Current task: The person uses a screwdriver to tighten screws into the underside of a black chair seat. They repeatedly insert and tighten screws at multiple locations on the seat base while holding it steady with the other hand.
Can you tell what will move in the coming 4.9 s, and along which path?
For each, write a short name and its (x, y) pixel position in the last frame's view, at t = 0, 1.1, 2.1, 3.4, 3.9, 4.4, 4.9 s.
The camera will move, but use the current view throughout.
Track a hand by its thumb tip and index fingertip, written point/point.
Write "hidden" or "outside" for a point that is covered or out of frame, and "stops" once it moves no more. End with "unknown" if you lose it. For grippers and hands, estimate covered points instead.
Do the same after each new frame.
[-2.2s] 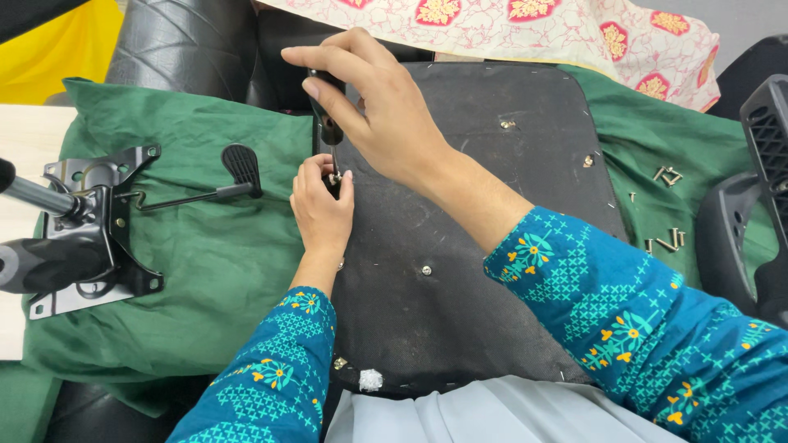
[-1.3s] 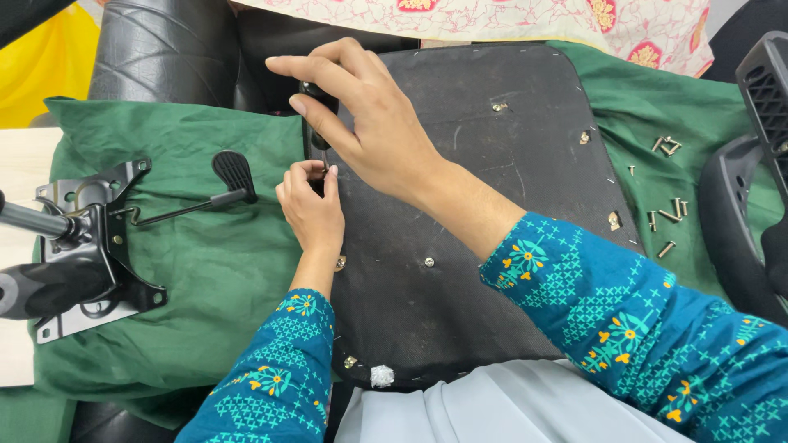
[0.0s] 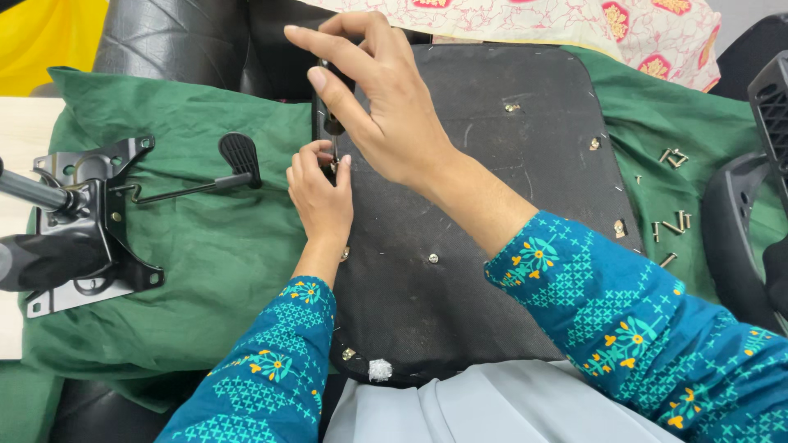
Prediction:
right hand: (316, 75)/(291, 36) (320, 84)/(300, 44) (325, 91)/(306, 51) (325, 74)/(299, 32) (315, 80)/(293, 45) (336, 86)/(308, 51) (323, 97)/(296, 62)

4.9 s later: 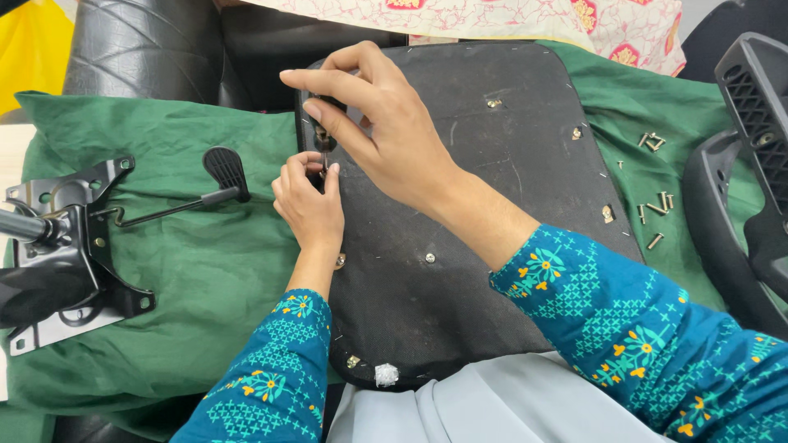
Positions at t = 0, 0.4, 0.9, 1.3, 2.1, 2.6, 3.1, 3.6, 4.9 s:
black-handled screwdriver: (325, 135) (324, 135) (325, 140) (356, 134) (310, 136) (313, 132) (333, 133) (372, 122) (452, 158)
right hand: (318, 107)/(289, 73) (307, 97)/(287, 65) (313, 115)/(312, 79) (355, 111)/(361, 84) (306, 88)/(271, 50) (311, 89)/(270, 51) (307, 111)/(330, 83) (400, 78)/(405, 77) (462, 183)/(456, 151)

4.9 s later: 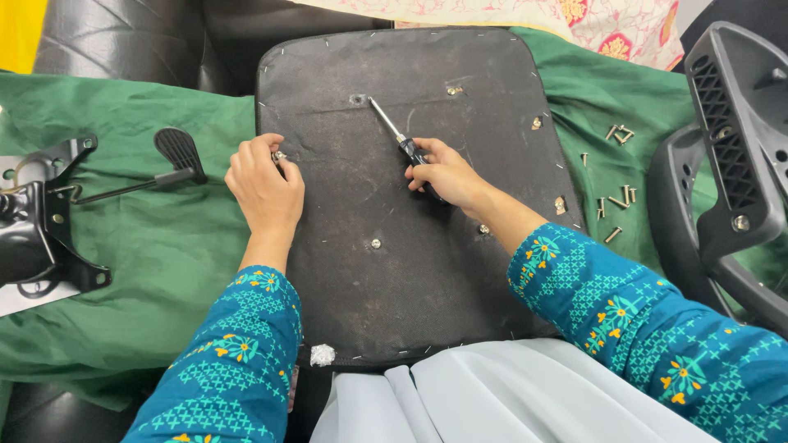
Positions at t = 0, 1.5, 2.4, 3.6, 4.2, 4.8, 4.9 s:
left hand: (284, 158)/(277, 140) (288, 167)/(292, 147) (285, 168)/(286, 146) (287, 161)/(275, 164) (287, 159)/(273, 166) (287, 162)/(266, 146) (287, 159)/(261, 149)

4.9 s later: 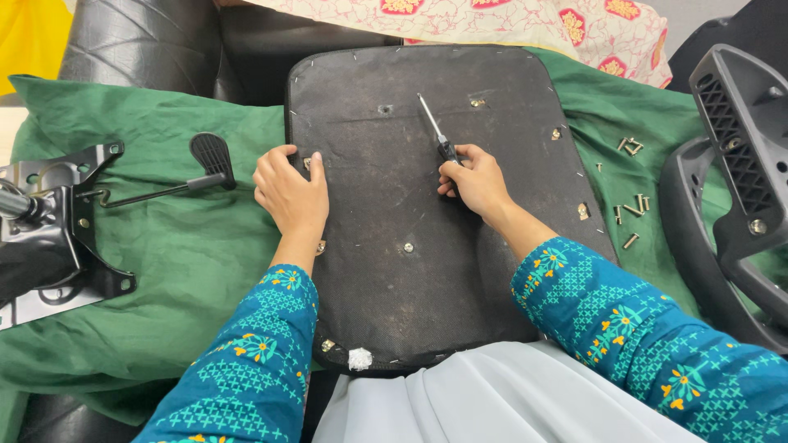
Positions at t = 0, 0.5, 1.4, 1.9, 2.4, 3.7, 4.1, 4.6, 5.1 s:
left hand: (317, 159)/(292, 149) (318, 159)/(307, 162) (317, 162)/(308, 161) (323, 163)/(305, 163) (318, 164)/(315, 155) (320, 160)/(309, 160) (322, 165)/(307, 154) (316, 167)/(313, 159) (319, 162)/(307, 164)

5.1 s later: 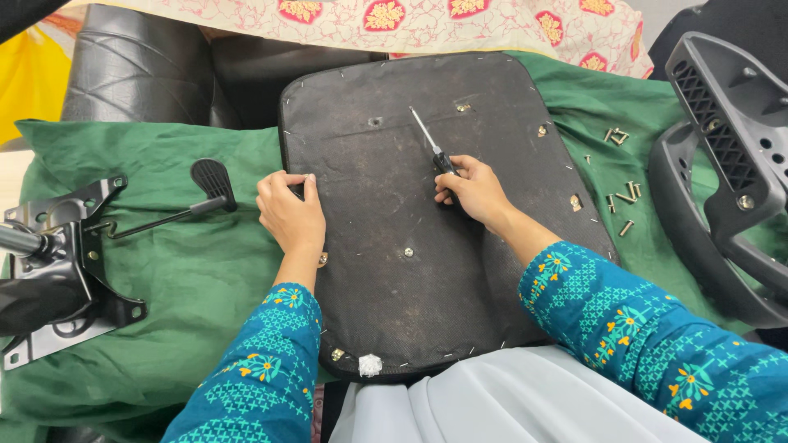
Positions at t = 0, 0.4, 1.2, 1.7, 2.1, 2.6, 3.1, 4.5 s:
black-handled screwdriver: (441, 159) (439, 158) (439, 160) (451, 165) (454, 168) (459, 172) (455, 170) (504, 164)
silver screw: (305, 178) (305, 178) (302, 169) (313, 170) (314, 166) (309, 172) (309, 175) (320, 163)
left hand: (310, 177)/(298, 179) (313, 178)/(298, 166) (308, 172)/(298, 167) (316, 171)/(307, 171) (322, 166)/(307, 166) (316, 169)/(302, 178) (316, 174)/(309, 172) (326, 163)/(311, 158)
right hand: (442, 176)/(444, 160) (440, 176)/(439, 161) (442, 177)/(441, 162) (456, 181)/(446, 170) (461, 182)/(449, 172) (462, 170)/(454, 182) (460, 166)/(451, 181) (503, 165)/(499, 169)

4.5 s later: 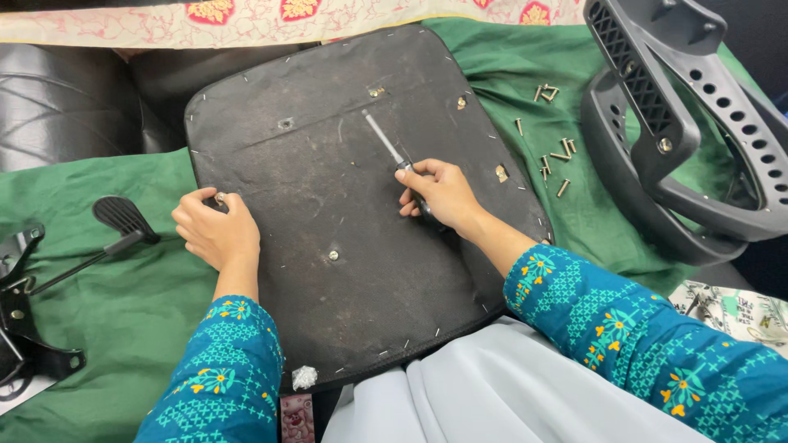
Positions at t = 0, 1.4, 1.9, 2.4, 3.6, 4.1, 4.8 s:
black-handled screwdriver: (406, 170) (560, 150) (600, 111) (460, 126) (374, 132) (336, 93) (288, 65)
silver screw: hidden hidden (552, 124) (419, 146) (288, 116) (289, 113) (277, 106)
left hand: (226, 196)/(209, 194) (462, 191)/(442, 163) (466, 185)/(448, 162) (422, 145)/(411, 137) (293, 119)/(288, 111) stops
right hand: (402, 172)/(405, 174) (555, 169)/(566, 168) (557, 127)/(579, 124) (429, 149)/(454, 141) (357, 154)/(370, 152) (356, 121)/(340, 65) (284, 45)/outside

